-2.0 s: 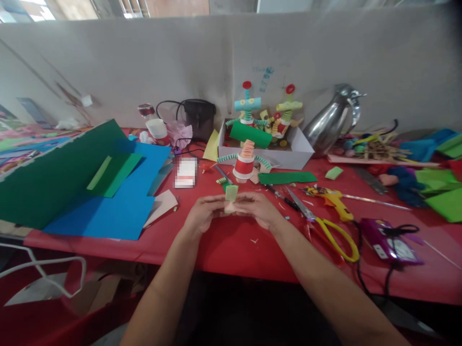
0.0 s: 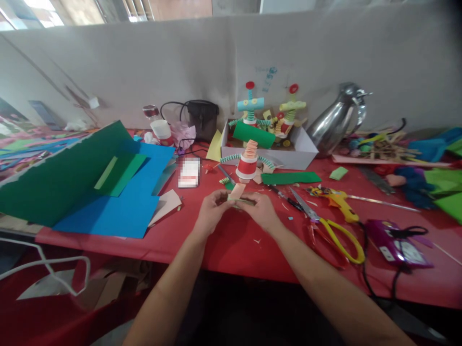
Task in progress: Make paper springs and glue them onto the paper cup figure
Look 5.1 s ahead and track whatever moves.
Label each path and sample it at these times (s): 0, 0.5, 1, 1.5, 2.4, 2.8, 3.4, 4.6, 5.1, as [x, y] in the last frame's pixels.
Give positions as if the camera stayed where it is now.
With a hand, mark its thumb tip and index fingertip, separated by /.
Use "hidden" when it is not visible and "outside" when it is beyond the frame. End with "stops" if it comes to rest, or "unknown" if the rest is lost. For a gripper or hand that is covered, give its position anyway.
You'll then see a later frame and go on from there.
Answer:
green and peach paper spring: [235, 197] [234, 198] [233, 195] [234, 199] [235, 199] [237, 201] [241, 205] [236, 195] [233, 195]

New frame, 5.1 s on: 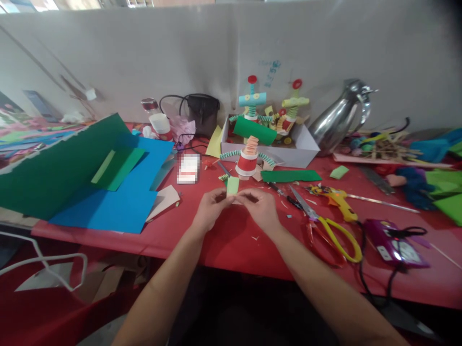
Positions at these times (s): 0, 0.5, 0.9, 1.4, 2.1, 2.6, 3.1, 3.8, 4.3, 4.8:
green and peach paper spring: [232, 192] [232, 192] [232, 192] [234, 194] [235, 199] [234, 202] [237, 198] [234, 197] stops
left hand: [236, 198]/[237, 193] [236, 197]/[234, 191] [235, 196]/[233, 192] [233, 196]/[231, 193] [232, 198]/[228, 192] [233, 199]/[234, 200] [234, 200]/[233, 194] [235, 199]/[234, 190] [232, 194]/[230, 187] [233, 197]/[231, 191]

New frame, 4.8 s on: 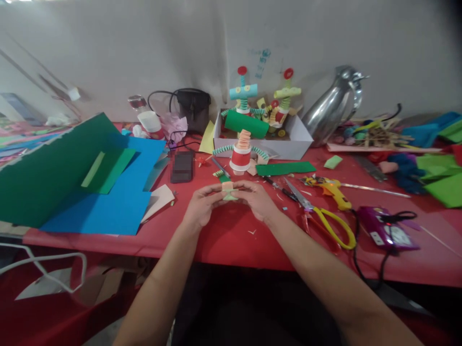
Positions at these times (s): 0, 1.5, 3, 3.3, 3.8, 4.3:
left hand: [227, 193]/[225, 187] [229, 194]/[218, 187] [227, 191]/[227, 185] [227, 193]/[229, 192] [232, 194]/[231, 196] [239, 199]/[234, 186]
right hand: [231, 193]/[231, 188] [228, 196]/[229, 186] [227, 193]/[226, 182] [230, 192]/[225, 185] [230, 190]/[230, 196] [235, 183]/[232, 192]

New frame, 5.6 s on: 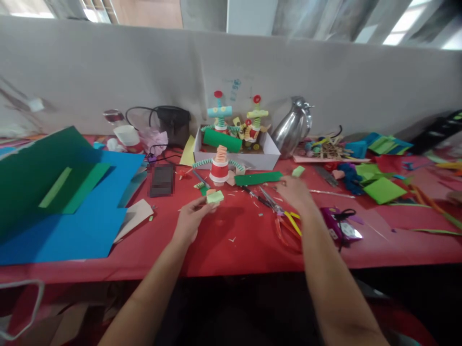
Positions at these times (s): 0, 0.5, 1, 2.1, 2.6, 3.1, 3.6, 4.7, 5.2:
green and peach paper spring: [214, 197] [208, 200] [204, 200] [209, 205] [210, 204] [210, 204] [214, 206] [216, 210] [215, 209]
yellow hot glue gun: hidden [296, 196] [298, 177] [229, 201] [235, 201] [284, 188] [286, 193] stops
left hand: [214, 203]/[213, 197] [206, 202]/[205, 197] [203, 203]/[198, 200] [207, 206]/[200, 202] [207, 206]/[199, 202] [208, 207]/[200, 201] [212, 210]/[206, 202] [213, 208]/[208, 201] [216, 215]/[217, 204]
right hand: [274, 186]/[273, 187] [295, 197]/[298, 199] [285, 178]/[290, 183] [225, 208]/[229, 206] [230, 208]/[235, 208] [281, 184]/[284, 190] [218, 207]/[210, 198] [224, 211]/[213, 203] [217, 213]/[215, 207]

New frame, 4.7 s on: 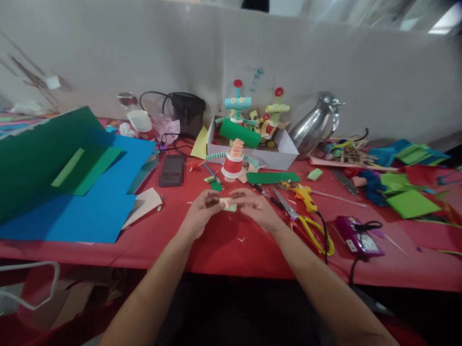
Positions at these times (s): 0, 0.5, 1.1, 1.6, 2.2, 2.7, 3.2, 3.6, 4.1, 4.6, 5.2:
green and peach paper spring: [228, 205] [225, 204] [226, 205] [226, 201] [230, 204] [227, 204] [227, 205] [231, 202] [233, 199] [228, 202] [230, 192]
left hand: [226, 203]/[220, 195] [227, 211]/[228, 199] [222, 209]/[231, 207] [227, 207]/[228, 200] [201, 187]/[203, 176] [176, 166]/[174, 151] [229, 206]/[231, 197] [231, 203]/[232, 199] [229, 200]/[232, 197] [226, 205]/[229, 198] [230, 196]/[230, 188]
right hand: [237, 207]/[226, 198] [227, 208]/[226, 202] [231, 208]/[228, 207] [228, 206]/[228, 201] [229, 208]/[230, 202] [229, 209]/[229, 202] [227, 208]/[227, 202] [229, 205]/[231, 199] [231, 203]/[233, 201] [227, 208]/[227, 199] [231, 197]/[231, 191]

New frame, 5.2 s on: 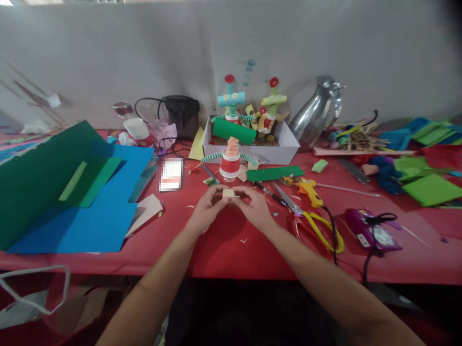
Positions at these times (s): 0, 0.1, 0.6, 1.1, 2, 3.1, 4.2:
green and peach paper spring: [229, 194] [229, 193] [232, 196] [229, 193] [232, 195] [222, 190] [219, 193]
scissors with yellow and red handles: [302, 215] [302, 215] [302, 215] [302, 215] [302, 215] [298, 214] [289, 227]
left hand: [228, 199]/[228, 190] [228, 198]/[228, 190] [232, 200]/[233, 193] [231, 201]/[227, 187] [233, 204]/[230, 188] [215, 186]/[222, 192] [214, 192]/[224, 193]
right hand: [230, 199]/[229, 193] [230, 199]/[230, 191] [236, 196]/[234, 194] [229, 204]/[232, 184] [233, 200]/[235, 191] [282, 209]/[282, 202] [283, 249]/[283, 216]

